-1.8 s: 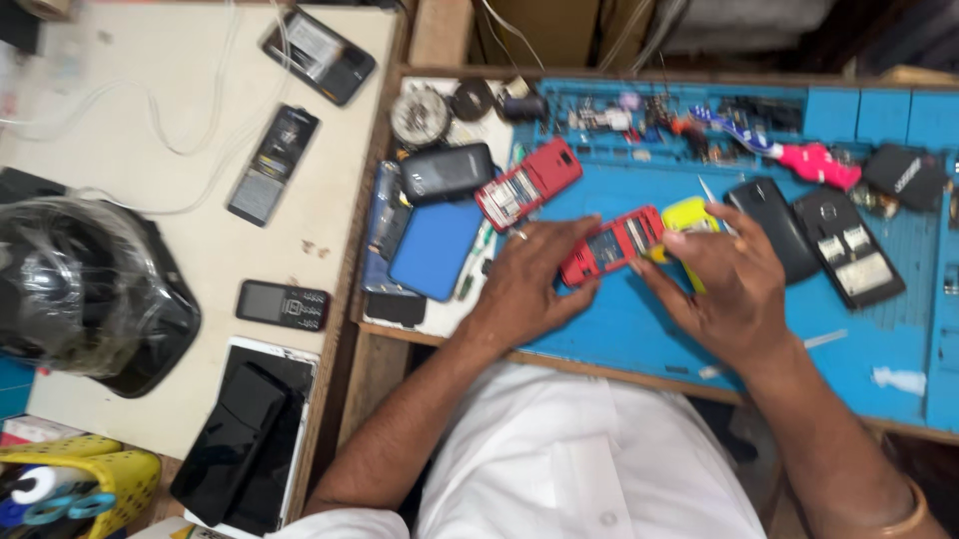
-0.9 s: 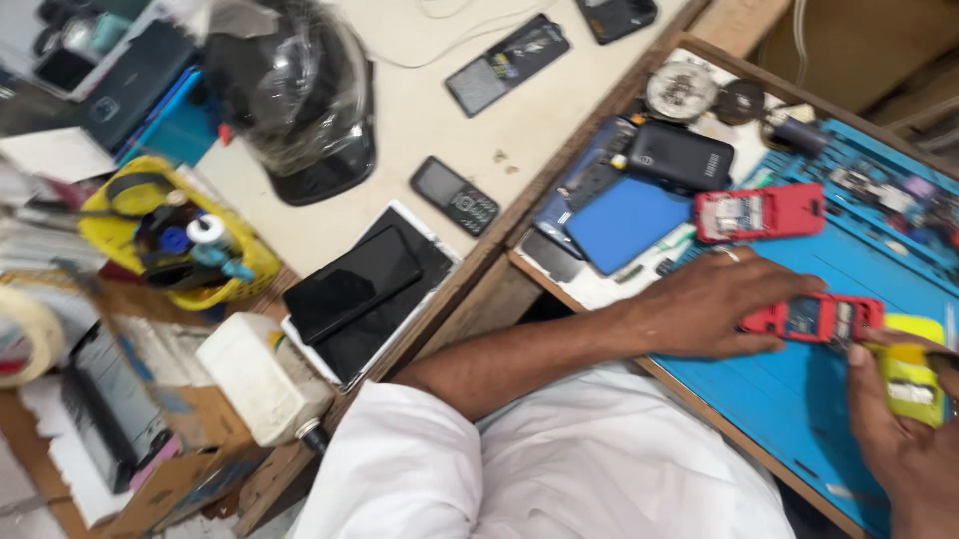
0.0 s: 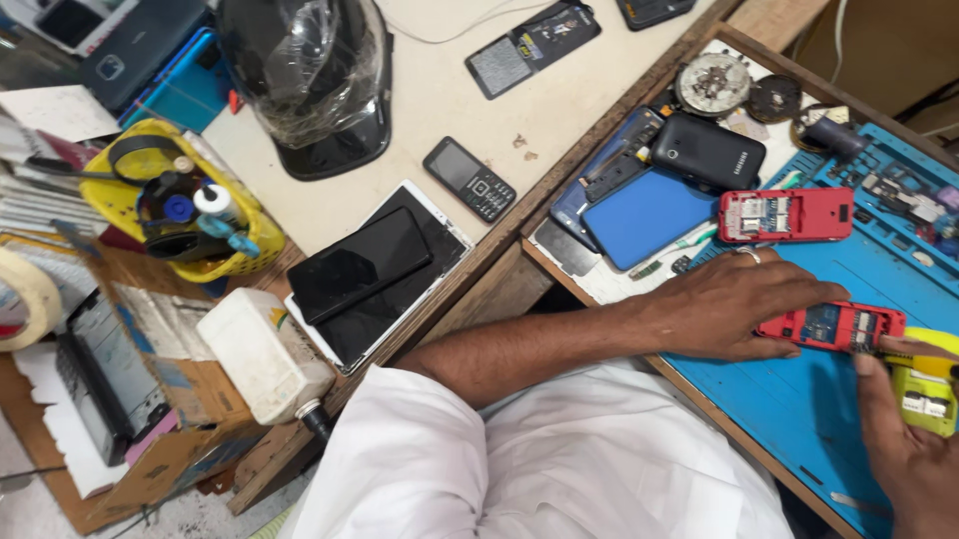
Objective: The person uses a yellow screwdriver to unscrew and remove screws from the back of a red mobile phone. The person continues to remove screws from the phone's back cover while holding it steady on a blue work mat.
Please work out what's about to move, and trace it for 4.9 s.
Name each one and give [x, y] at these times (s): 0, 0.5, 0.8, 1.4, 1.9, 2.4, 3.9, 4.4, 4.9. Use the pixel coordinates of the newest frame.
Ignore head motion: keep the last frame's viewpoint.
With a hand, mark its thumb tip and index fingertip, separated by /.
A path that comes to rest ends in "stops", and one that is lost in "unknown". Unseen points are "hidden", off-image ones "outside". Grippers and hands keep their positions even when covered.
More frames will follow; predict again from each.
yellow and black screwdriver: [926, 350] [937, 370] [950, 370] outside outside [943, 377] [943, 379] [923, 376] [924, 377]
red phone with open back: [832, 325] [831, 334] [855, 331] [856, 334] [854, 334] [853, 334] [845, 335] stops
left hand: [791, 358]/[842, 292] [790, 365]/[841, 306] [811, 358]/[857, 299] [807, 360]/[855, 304] [810, 359]/[855, 304] [810, 360]/[853, 303] [800, 363]/[847, 303] stops
right hand: [872, 374]/[887, 372] [873, 380]/outside [888, 364]/outside [880, 370]/outside [881, 367]/outside [871, 374]/outside [866, 373]/outside [858, 373]/[951, 365] [859, 374]/[956, 365]

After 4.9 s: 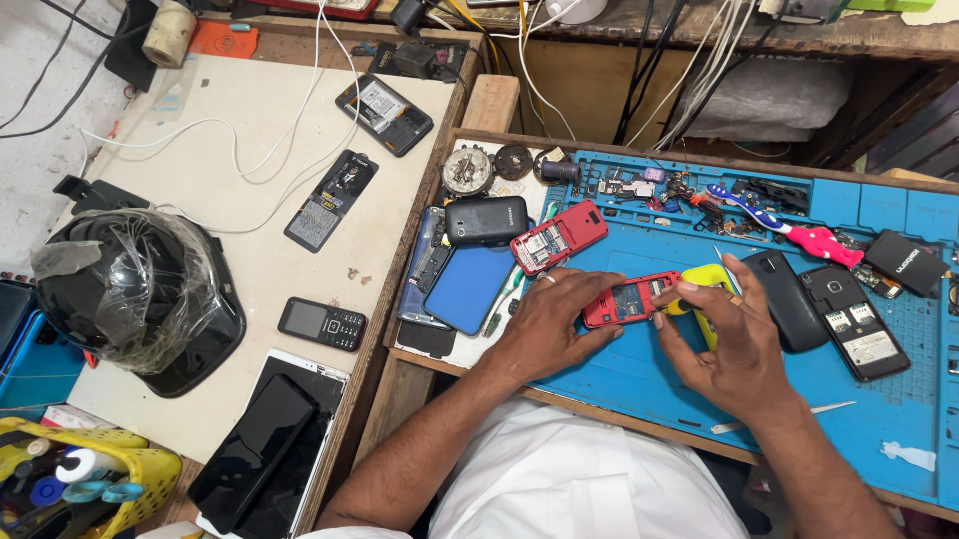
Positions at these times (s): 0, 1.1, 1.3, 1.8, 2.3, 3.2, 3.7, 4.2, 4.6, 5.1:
yellow and black screwdriver: [683, 305] [692, 300] [690, 300] [696, 296] [702, 296] [701, 300] [701, 299] [693, 301] stops
right hand: [657, 323]/[685, 289] [659, 318]/[693, 283] [656, 324]/[692, 286] [661, 318]/[704, 279] [671, 310]/[708, 280] [676, 312]/[702, 283] [678, 313]/[724, 291] [669, 314]/[697, 284] stops

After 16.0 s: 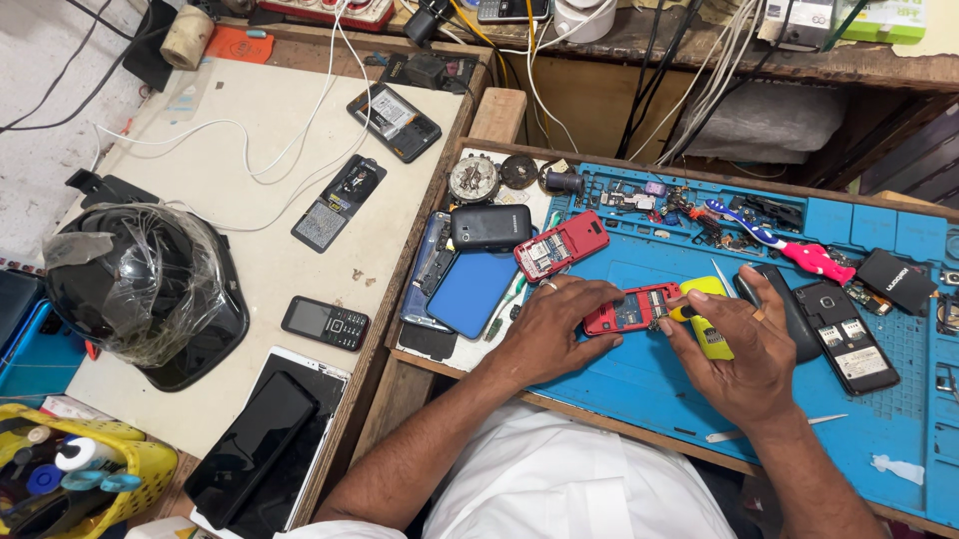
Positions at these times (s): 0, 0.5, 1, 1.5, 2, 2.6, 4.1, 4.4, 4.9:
yellow and black screwdriver: [689, 311] [693, 309] [693, 309] [693, 306] [710, 293] [754, 275] [684, 321] stops
right hand: [664, 328]/[695, 298] [667, 325]/[700, 295] [667, 325]/[697, 296] [670, 325]/[699, 293] [698, 311]/[730, 275] [740, 284]/[794, 250] [658, 335]/[688, 304] [659, 336]/[686, 307] [656, 342]/[680, 311]

